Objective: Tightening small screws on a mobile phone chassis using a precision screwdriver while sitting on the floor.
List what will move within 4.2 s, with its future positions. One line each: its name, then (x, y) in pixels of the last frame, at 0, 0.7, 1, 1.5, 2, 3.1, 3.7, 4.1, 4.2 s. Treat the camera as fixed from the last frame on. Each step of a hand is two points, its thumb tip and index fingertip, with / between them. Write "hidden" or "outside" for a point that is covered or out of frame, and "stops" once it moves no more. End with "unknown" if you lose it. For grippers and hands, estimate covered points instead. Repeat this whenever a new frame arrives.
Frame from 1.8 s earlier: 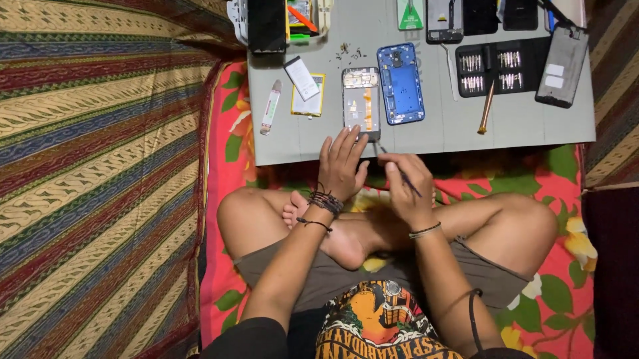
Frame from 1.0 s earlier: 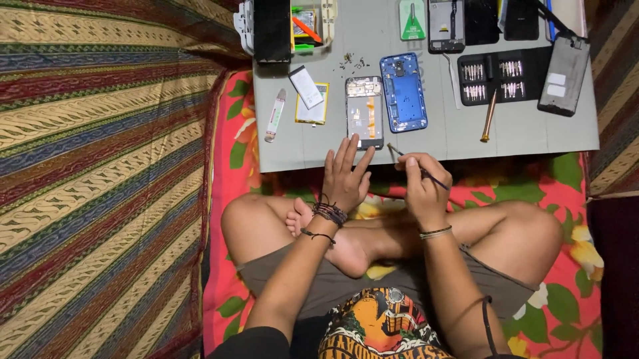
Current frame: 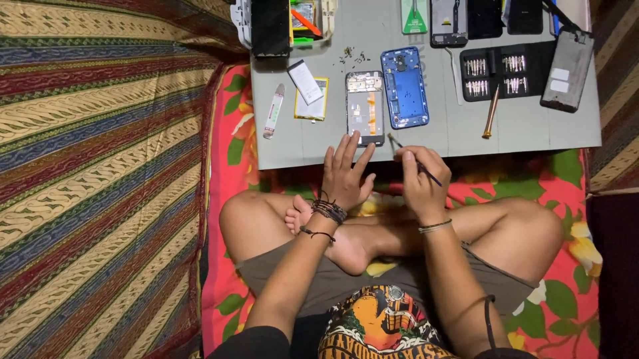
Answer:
thin blue-handled brush: (415, 161) (421, 159) (423, 161) (422, 153) (420, 143) (416, 127) (399, 128) (392, 134) (387, 139)
left hand: (373, 171)/(374, 143) (375, 174)/(377, 143) (375, 175)/(378, 144) (374, 173)/(378, 145) (373, 173)/(377, 146) (373, 172)/(377, 145) (370, 167)/(370, 157) (366, 164)/(366, 159) (366, 165)/(369, 155)
right hand: (409, 151)/(396, 157) (411, 155)/(400, 153) (409, 155)/(398, 152) (410, 147)/(398, 149) (407, 139)/(399, 145) (401, 120)/(397, 140) (382, 126)/(378, 133) (376, 130)/(373, 143) (369, 133)/(368, 144)

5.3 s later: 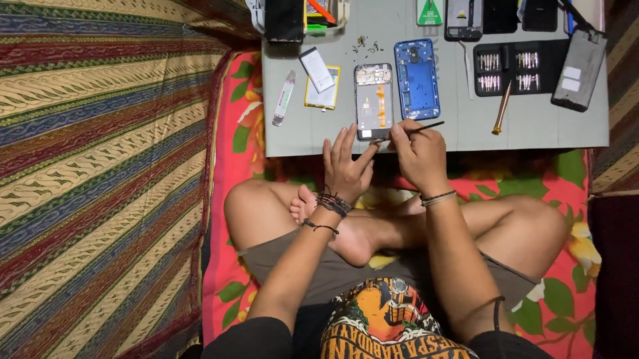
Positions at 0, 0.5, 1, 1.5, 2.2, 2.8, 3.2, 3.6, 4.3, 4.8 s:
thin blue-handled brush: (411, 131) (422, 133) (418, 139) (409, 164) (423, 152) (464, 146) (458, 126) stops
left hand: (371, 157)/(377, 143) (372, 157)/(380, 139) (372, 158)/(371, 136) (371, 158)/(368, 134) (371, 159)/(369, 135) (389, 136)/(386, 122) (409, 96)/(413, 88) (411, 101)/(413, 92) (414, 92)/(417, 89) (419, 90)/(419, 86)
right hand: (394, 128)/(390, 141) (408, 125)/(396, 137) (405, 135)/(399, 146) (398, 151)/(389, 156) (415, 140)/(407, 146) (459, 135)/(455, 123) (455, 119)/(456, 102) (453, 123)/(459, 104) (455, 125)/(458, 105) (454, 124)/(454, 107)

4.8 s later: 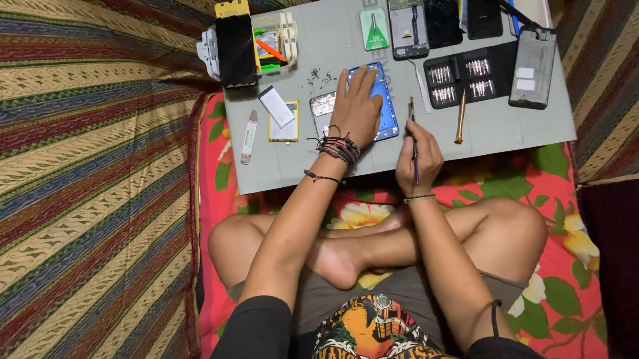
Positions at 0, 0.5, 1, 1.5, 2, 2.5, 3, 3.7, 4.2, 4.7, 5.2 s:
thin blue-handled brush: (414, 142) (438, 137) (442, 173) (445, 184) (444, 182) (404, 184) (430, 186) (436, 187) (434, 163) (402, 126) (402, 112)
left hand: (377, 108)/(375, 104) (380, 96)/(381, 97) (377, 121)/(384, 119) (370, 125)/(374, 126) (355, 119)/(366, 121) (362, 124)/(372, 123) (359, 125)/(370, 127) (364, 127)/(374, 133) (335, 135)/(347, 141) (346, 134)/(353, 139) (351, 139)/(354, 140)
right hand: (410, 139)/(407, 122) (431, 131)/(426, 118) (431, 160)/(424, 150) (423, 164)/(414, 157) (436, 164)/(427, 158) (399, 168)/(394, 162) (425, 170)/(416, 163) (430, 172)/(420, 167) (415, 138)/(409, 139) (406, 140)/(398, 110) (409, 135)/(397, 104)

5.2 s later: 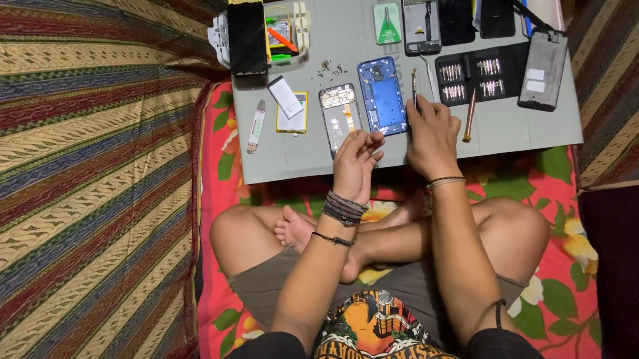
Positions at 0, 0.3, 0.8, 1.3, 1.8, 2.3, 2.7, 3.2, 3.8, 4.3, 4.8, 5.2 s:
gold precision screwdriver: (470, 115) (472, 109) (483, 121) (369, 163) (355, 166) (360, 168) (355, 166) (362, 167) (370, 165) (367, 162) (368, 162) (362, 163)
left hand: (361, 135)/(365, 136) (372, 133)/(375, 135) (370, 128)/(373, 128) (352, 140)/(359, 135) (350, 144)/(355, 138) (354, 146)/(360, 144) (352, 147)/(359, 144) (359, 152)/(362, 149) (373, 160)/(376, 157) (359, 163)/(357, 159) (348, 153)/(341, 142) (348, 152)/(342, 143)
right hand: (419, 135)/(409, 103) (450, 132)/(457, 115) (477, 137)/(488, 121) (391, 171)/(384, 156) (385, 171)/(377, 160) (391, 173)/(378, 165) (384, 170)/(374, 163) (379, 173)/(383, 163) (379, 170)/(383, 163) stops

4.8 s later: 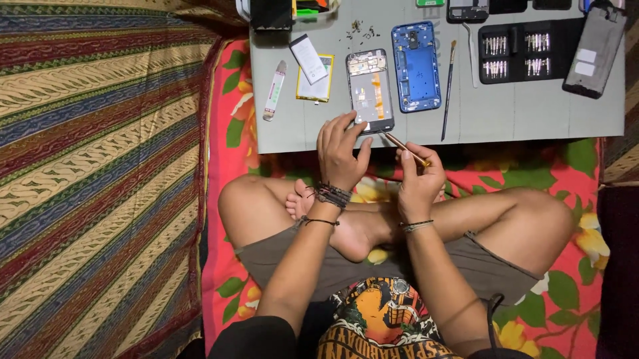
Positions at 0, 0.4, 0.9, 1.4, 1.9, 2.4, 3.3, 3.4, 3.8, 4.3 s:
gold precision screwdriver: (408, 150) (406, 150) (403, 149) (401, 142) (399, 126) (400, 124) (391, 123) stops
left hand: (372, 135)/(365, 122) (371, 134)/(366, 123) (370, 135)/(365, 124) (370, 134)/(365, 123) (370, 134)/(365, 123) (371, 135)/(365, 123) (379, 134)/(373, 124) (379, 130)/(375, 128) stops
right hand: (405, 152)/(409, 146) (404, 151)/(408, 145) (401, 149)/(403, 144) (398, 138)/(401, 138) (393, 121)/(397, 125) (394, 118)/(398, 122) (378, 119)/(393, 124) (376, 119)/(392, 125) (373, 119)/(384, 121) (373, 124)/(386, 117)

